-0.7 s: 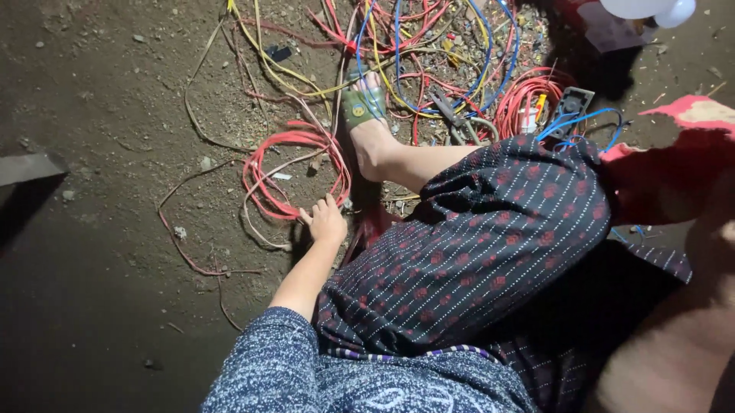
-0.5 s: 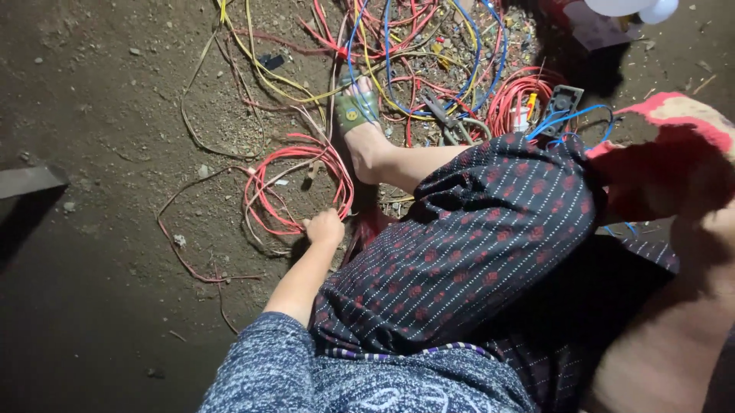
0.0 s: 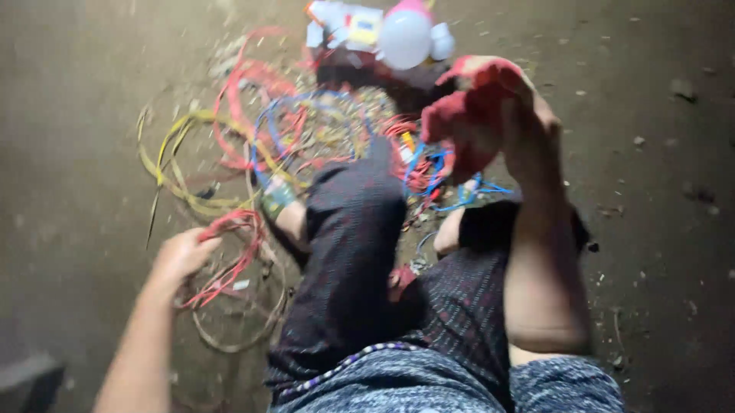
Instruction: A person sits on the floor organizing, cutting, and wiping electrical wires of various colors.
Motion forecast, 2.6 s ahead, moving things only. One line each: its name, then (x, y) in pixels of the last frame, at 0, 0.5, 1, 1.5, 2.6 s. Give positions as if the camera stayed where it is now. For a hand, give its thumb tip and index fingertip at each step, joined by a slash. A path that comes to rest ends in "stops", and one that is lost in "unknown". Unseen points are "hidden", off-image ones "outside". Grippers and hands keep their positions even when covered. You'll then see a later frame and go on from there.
loose coil of flat red wire: (224, 257) (271, 58) (472, 137) (568, 97) (508, 92)
red and cream cloth rag: (473, 115) (608, 147) (619, 168) (636, 154) (463, 233)
left hand: (217, 246)/(212, 244) (238, 84)/(251, 83) (514, 100)/(516, 90) (676, 37)/(655, 22) outside
right hand: (515, 103)/(504, 88) (666, 131)/(668, 97) (692, 157)/(674, 134) (705, 135)/(702, 102) (491, 251)/(462, 218)

